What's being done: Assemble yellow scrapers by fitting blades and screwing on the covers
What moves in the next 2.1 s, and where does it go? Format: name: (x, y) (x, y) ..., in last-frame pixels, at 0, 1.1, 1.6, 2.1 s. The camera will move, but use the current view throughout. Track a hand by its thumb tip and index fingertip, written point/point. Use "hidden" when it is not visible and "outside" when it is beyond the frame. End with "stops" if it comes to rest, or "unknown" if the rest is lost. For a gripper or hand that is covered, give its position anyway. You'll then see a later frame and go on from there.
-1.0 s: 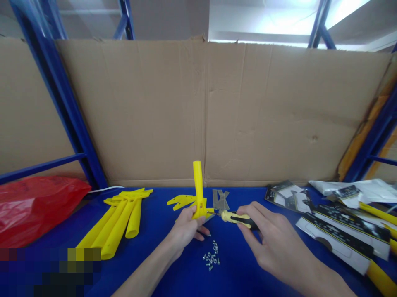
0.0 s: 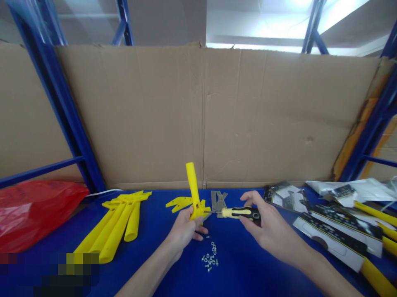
yellow scraper: (195, 194) (194, 192) (183, 186) (196, 183)
yellow and black screwdriver: (236, 213) (235, 215) (236, 215) (234, 223)
left hand: (203, 217)/(205, 211) (203, 216)/(204, 209) (197, 206)/(195, 201) (199, 200)/(194, 199)
right hand: (243, 213)/(240, 202) (242, 202)/(243, 214) (244, 224)/(241, 224) (242, 229)/(239, 229)

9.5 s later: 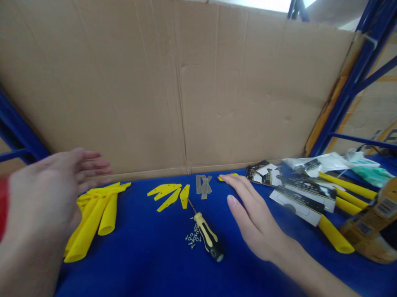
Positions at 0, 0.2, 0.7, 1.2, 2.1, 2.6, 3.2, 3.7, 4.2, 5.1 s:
yellow scraper: (110, 210) (110, 210) (107, 195) (108, 195) (114, 185) (152, 181) (182, 177) (174, 189) (171, 196) (166, 209)
metal blade: hidden hidden hidden hidden (208, 194) (212, 196) (210, 188) (211, 186) (210, 189) (215, 177)
left hand: (88, 153)/(97, 155) (126, 174)/(121, 178) (127, 195)/(125, 195) (114, 198)/(118, 200) (122, 184)/(126, 182) (151, 175)/(151, 181) (181, 179)/(186, 184) (183, 190)/(186, 190) (187, 183)/(187, 195) (184, 184)/(183, 191)
right hand: (228, 196)/(218, 176) (219, 203)/(211, 187) (211, 197)/(208, 192) (206, 201)/(202, 198) (206, 200)/(208, 195) (208, 199)/(208, 199) (219, 193)/(214, 193) (223, 189)/(215, 187) (218, 190)/(217, 193) (220, 179)/(217, 171)

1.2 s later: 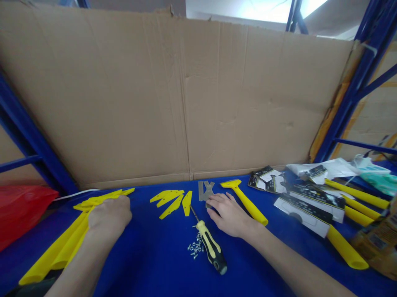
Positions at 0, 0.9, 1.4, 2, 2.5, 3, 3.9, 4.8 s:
yellow scraper: (113, 203) (121, 195) (157, 190) (185, 186) (178, 198) (174, 205) (170, 218) (170, 219)
metal blade: hidden (211, 202) (215, 203) (212, 195) (213, 193) (213, 196) (218, 184) (228, 185)
left hand: (118, 205)/(121, 207) (126, 191)/(129, 189) (154, 182)/(154, 187) (183, 186)/(188, 191) (186, 197)/(188, 197) (189, 190)/(190, 203) (187, 191)/(186, 198) (179, 193)/(187, 198)
right hand: (209, 208)/(204, 205) (209, 207)/(211, 203) (211, 206)/(211, 206) (222, 200)/(217, 200) (226, 196)/(217, 194) (221, 197)/(219, 200) (223, 186)/(219, 177) (226, 183)/(225, 177)

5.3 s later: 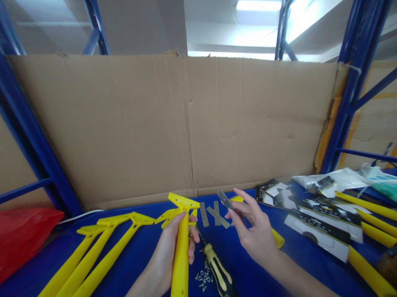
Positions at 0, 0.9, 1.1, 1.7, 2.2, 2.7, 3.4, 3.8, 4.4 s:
yellow scraper: (182, 246) (183, 246) (183, 247) (184, 247) (185, 249) (185, 250) (201, 258) (212, 262) (213, 262)
metal blade: (228, 204) (237, 197) (237, 197) (225, 200) (223, 202) (219, 212) (214, 221) (211, 220) (208, 223)
left hand: (186, 213)/(195, 218) (187, 212)/(195, 217) (187, 213)/(196, 216) (189, 213)/(197, 221) (190, 215)/(198, 223) (191, 216)/(199, 221) (212, 231)/(212, 228) (220, 237)/(222, 235) (207, 219)/(209, 231)
right hand: (231, 212)/(231, 191) (245, 208)/(236, 189) (246, 209)/(236, 189) (232, 205)/(231, 195) (228, 206)/(229, 196) (225, 214)/(224, 201) (223, 217)/(221, 204) (217, 216)/(216, 208) (213, 214)/(214, 211)

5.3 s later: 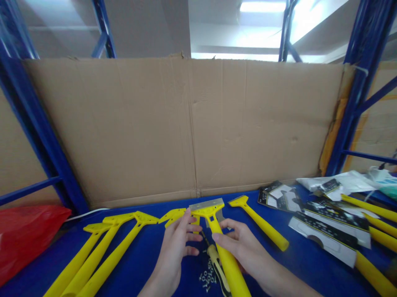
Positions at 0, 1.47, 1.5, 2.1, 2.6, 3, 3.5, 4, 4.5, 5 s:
yellow blade cover plate: hidden (176, 205) (177, 205) (197, 208) (202, 213) (205, 211) (206, 209) stops
left hand: (194, 209)/(196, 218) (176, 206)/(175, 208) (177, 205)/(175, 206) (195, 213)/(195, 210) (200, 219)/(203, 213) (192, 214)/(194, 200) (201, 227)/(208, 209) (200, 230)/(200, 241) (198, 280)/(204, 277) (200, 268)/(205, 275)
right hand: (210, 234)/(216, 227) (213, 229)/(216, 227) (213, 230)/(216, 227) (211, 239)/(213, 233) (211, 239)/(213, 234) (213, 235)/(215, 230) (212, 233)/(214, 228) (213, 228)/(216, 227) stops

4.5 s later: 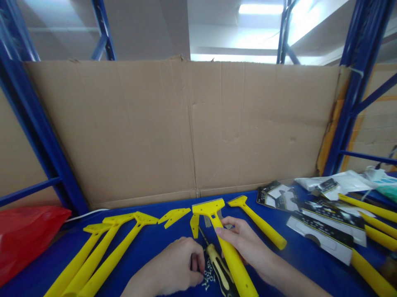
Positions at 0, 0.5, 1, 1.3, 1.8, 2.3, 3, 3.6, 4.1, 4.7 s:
yellow and black screwdriver: (218, 266) (218, 266) (218, 266) (218, 266) (218, 266) (218, 266) (218, 266) (218, 266) (218, 266) (229, 239)
yellow scraper: (228, 249) (227, 249) (226, 249) (223, 251) (223, 251) (224, 250) (226, 248) (229, 246) (201, 192) (180, 195)
yellow blade cover plate: (208, 207) (208, 208) (207, 209) (204, 212) (205, 211) (205, 210) (205, 209) (205, 208) (203, 210) (197, 208)
small screw: hidden hidden (199, 221) (191, 214) (197, 215) hidden hidden hidden hidden hidden
left hand: (197, 279)/(203, 276) (199, 267)/(205, 274) (195, 224)/(197, 229) (187, 217)/(190, 218) (193, 221)/(197, 218) (193, 221)/(198, 216) (191, 220)/(195, 215) (191, 218)/(198, 214) (194, 218)/(196, 218) (195, 213)/(196, 215)
right hand: (213, 227)/(215, 227) (214, 228)/(216, 227) (213, 230)/(215, 228) (210, 236)/(214, 230) (212, 235)/(213, 231) (213, 232)/(214, 228) (212, 229)/(216, 223) (216, 225)/(215, 225) (212, 244)/(209, 233) (227, 236)/(220, 224)

